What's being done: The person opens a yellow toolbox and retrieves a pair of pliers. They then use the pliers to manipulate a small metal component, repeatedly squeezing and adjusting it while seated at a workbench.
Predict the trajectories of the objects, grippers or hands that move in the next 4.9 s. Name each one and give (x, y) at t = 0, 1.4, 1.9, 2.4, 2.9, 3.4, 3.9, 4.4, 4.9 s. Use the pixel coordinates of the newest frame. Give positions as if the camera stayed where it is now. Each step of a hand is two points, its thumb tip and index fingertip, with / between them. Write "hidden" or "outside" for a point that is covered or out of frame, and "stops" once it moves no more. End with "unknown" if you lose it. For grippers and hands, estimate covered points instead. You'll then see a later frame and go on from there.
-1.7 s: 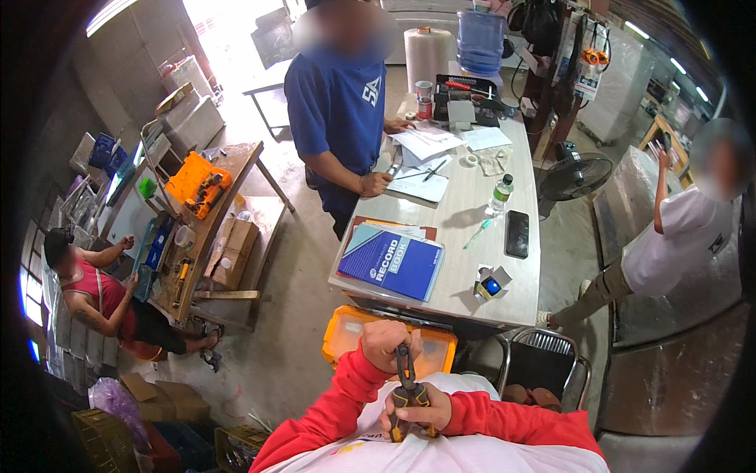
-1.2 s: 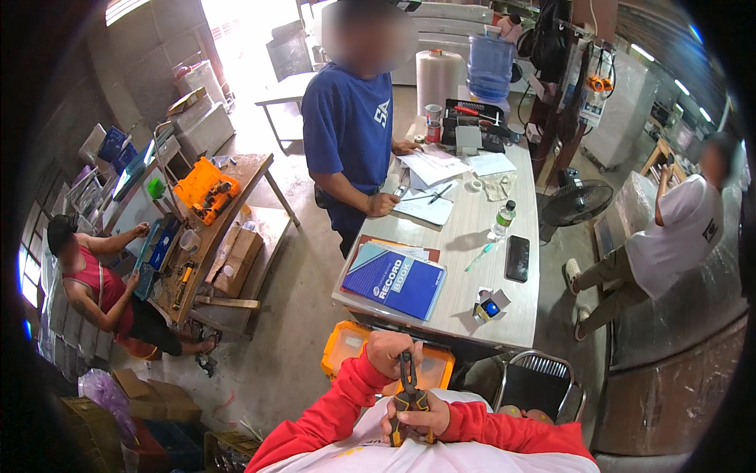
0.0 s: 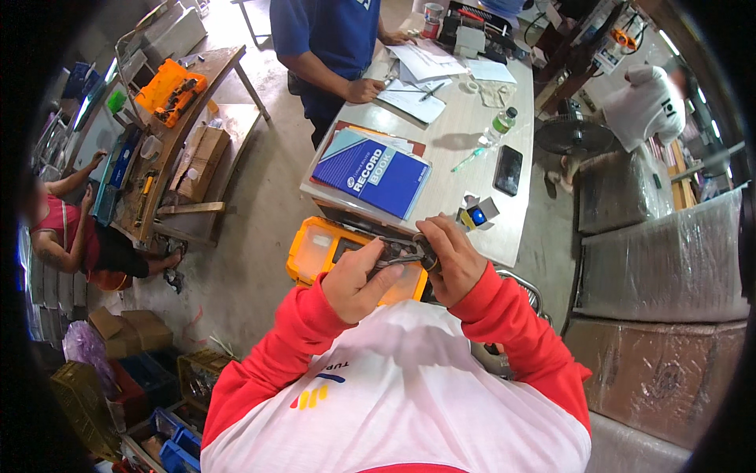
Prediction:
yellow and black pliers: (421, 252) (406, 326) (408, 379) (431, 426) (468, 393) (469, 395) (469, 405) (470, 415) (484, 379)
small dark cylindrical metal part: (389, 251) (387, 295) (382, 354) (414, 414) hidden hidden hidden (424, 403) (440, 368)
left hand: (397, 271)/(398, 257) (397, 307)/(389, 311) (386, 374)/(392, 351) (418, 420)/(415, 408) (462, 390)/(459, 378) (468, 400)/(464, 389) (447, 418)/(442, 411) (436, 413)/(428, 409) (447, 376)/(436, 370)
right hand: (437, 265)/(423, 223) (392, 352)/(401, 320) (403, 397)/(412, 378) (430, 438)/(432, 420) (460, 405)/(469, 384) (452, 408)/(465, 392) (477, 383)/(482, 370) (456, 420)/(460, 412) (471, 393)/(472, 367)

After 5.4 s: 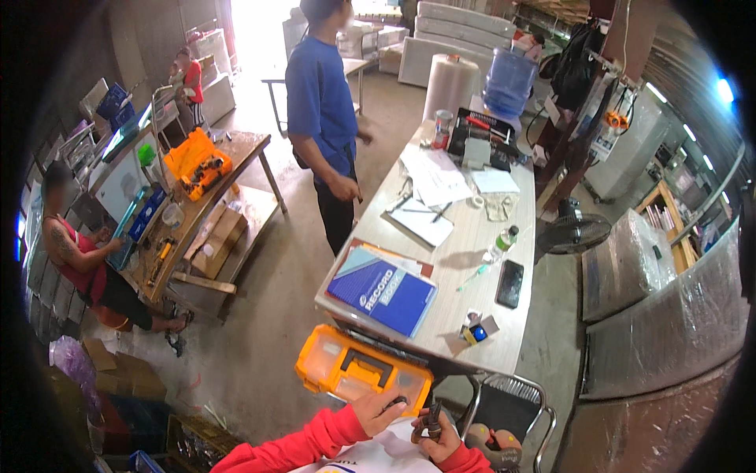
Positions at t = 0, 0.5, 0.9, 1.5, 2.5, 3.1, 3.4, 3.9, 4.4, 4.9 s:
yellow and black pliers: (433, 423) (432, 387) (442, 362) (445, 384) (436, 427) (442, 422) (446, 403) (443, 389) (443, 399) (438, 408)
small dark cylindrical metal part: (397, 402) (397, 375) (410, 363) (418, 388) (410, 418) (424, 407) (420, 394) hidden hidden hidden
left hand: (403, 407)/(404, 401) (404, 378)/(408, 371) (412, 373)/(419, 359) (414, 401)/(426, 388) (425, 426)/(420, 417) (436, 414)/(433, 407) (431, 397)/(426, 392) (434, 376)/(425, 379) (430, 396)/(420, 391) (423, 400)/(420, 401)
right hand: (422, 441)/(421, 412) (428, 405)/(425, 368) (450, 376)/(440, 340) (453, 386)/(434, 353) (440, 433)/(435, 411) (428, 433)/(425, 403) (430, 428)/(435, 390) (437, 396)/(435, 387) (431, 406)/(440, 401) (425, 410)/(433, 408)

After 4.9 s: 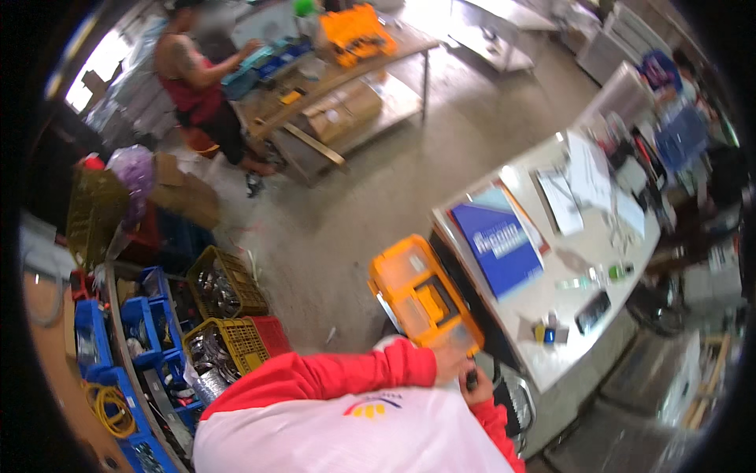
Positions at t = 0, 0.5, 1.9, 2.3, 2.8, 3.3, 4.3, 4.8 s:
yellow and black pliers: (471, 378) (463, 380) (461, 372) (465, 372) (458, 371) (445, 374) stops
small dark cylindrical metal part: hidden (455, 363) (449, 351) (457, 351) (450, 350) (430, 354) (436, 342) (439, 349)
left hand: (471, 365)/(466, 363) (462, 371)/(451, 369) (450, 362)/(440, 355) (456, 360)/(443, 359) (448, 357)/(430, 355) (433, 354)/(413, 361) (428, 347)/(428, 350) (431, 358)/(431, 351)
right hand: (460, 373)/(467, 376) (455, 378)/(464, 375) (451, 373)/(460, 368) (454, 371)/(463, 364) (447, 368)/(459, 365) (437, 373)/(451, 367) (443, 366)/(459, 349) (435, 373)/(448, 363)

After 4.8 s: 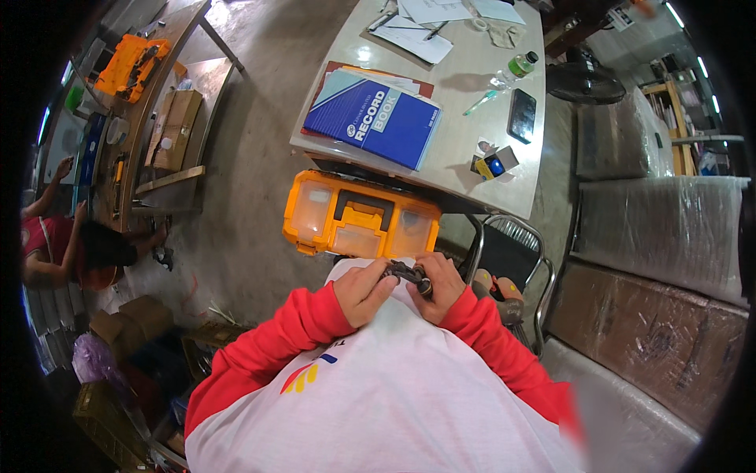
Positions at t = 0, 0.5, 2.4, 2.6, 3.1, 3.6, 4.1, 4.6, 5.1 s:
yellow and black pliers: (419, 280) (422, 286) (423, 257) (420, 258) (445, 278) (426, 286) (423, 303) (422, 305) (432, 304)
small dark cylindrical metal part: (395, 268) (402, 280) (410, 254) (405, 253) (361, 287) (394, 289) (398, 299) (394, 292) (403, 306)
left hand: (393, 284)/(390, 276) (402, 294)/(393, 286) (409, 269)/(397, 251) (404, 271)/(390, 253) (351, 288)/(350, 313) (389, 300)/(397, 283) (390, 316)/(394, 310) (394, 308)/(398, 302) (414, 325)/(402, 307)
right hand: (415, 286)/(418, 267) (407, 293)/(415, 284) (410, 267)/(416, 252) (409, 270)/(414, 253) (431, 284)/(434, 282) (419, 292)/(416, 256) (423, 306)/(410, 266) (417, 325)/(414, 288) (424, 321)/(424, 299)

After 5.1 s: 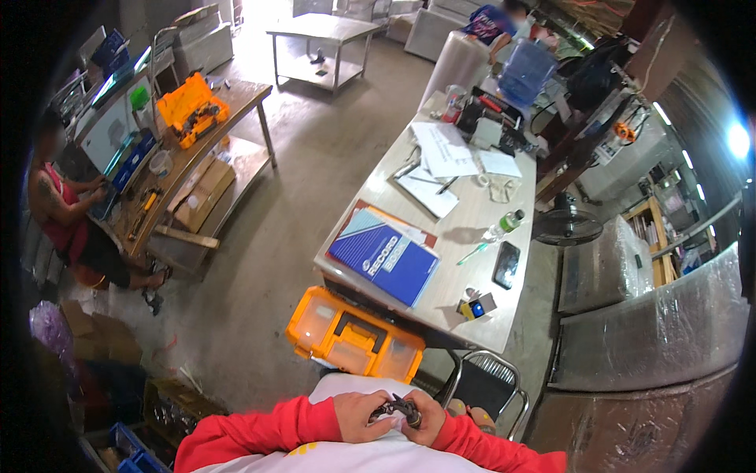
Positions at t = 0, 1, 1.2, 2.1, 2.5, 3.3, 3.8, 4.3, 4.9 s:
yellow and black pliers: (410, 413) (404, 410) (406, 407) (446, 381) (476, 352) (464, 280) stops
small dark cylindrical metal part: (386, 408) (377, 404) (381, 396) (374, 370) (442, 302) (444, 297) stops
left hand: (394, 422)/(385, 409) (377, 417)/(372, 414) (383, 397)/(372, 393) (387, 378)/(370, 375) (441, 313)/(440, 308) (437, 304)/(435, 299) (440, 303)/(435, 294) (439, 307)/(430, 293) (473, 330)/(465, 309)
right hand: (401, 425)/(403, 408) (395, 421)/(402, 405) (396, 417)/(403, 402) (430, 391)/(435, 380) (456, 367)/(460, 361) (462, 296)/(466, 283) (460, 287)/(467, 267) (488, 309)/(492, 303) (469, 319)/(464, 308)

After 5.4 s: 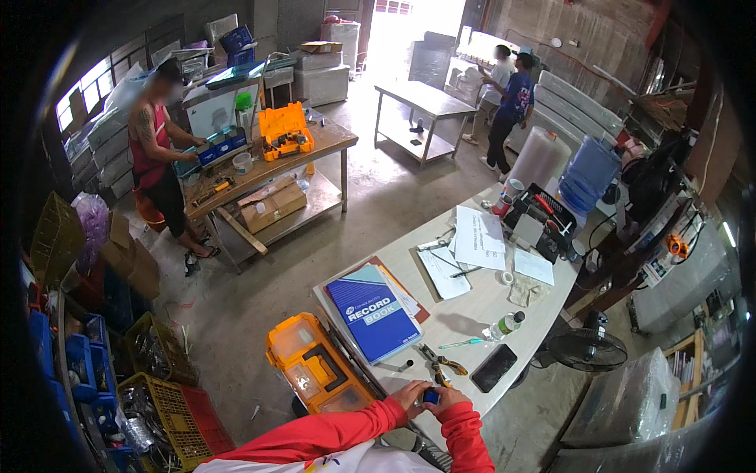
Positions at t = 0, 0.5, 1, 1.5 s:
small blue and black component: (431, 396) (433, 395) (447, 393) (435, 416)
small open yellow and grey carton: (429, 400) (430, 399) (434, 396) (445, 392)
left hand: (428, 406)/(431, 384) (432, 404)/(431, 384) (433, 407)/(435, 384) (401, 413)/(400, 397)
right hand: (426, 405)/(433, 393) (431, 403)/(438, 393) (444, 399)/(456, 392) (426, 431)/(436, 419)

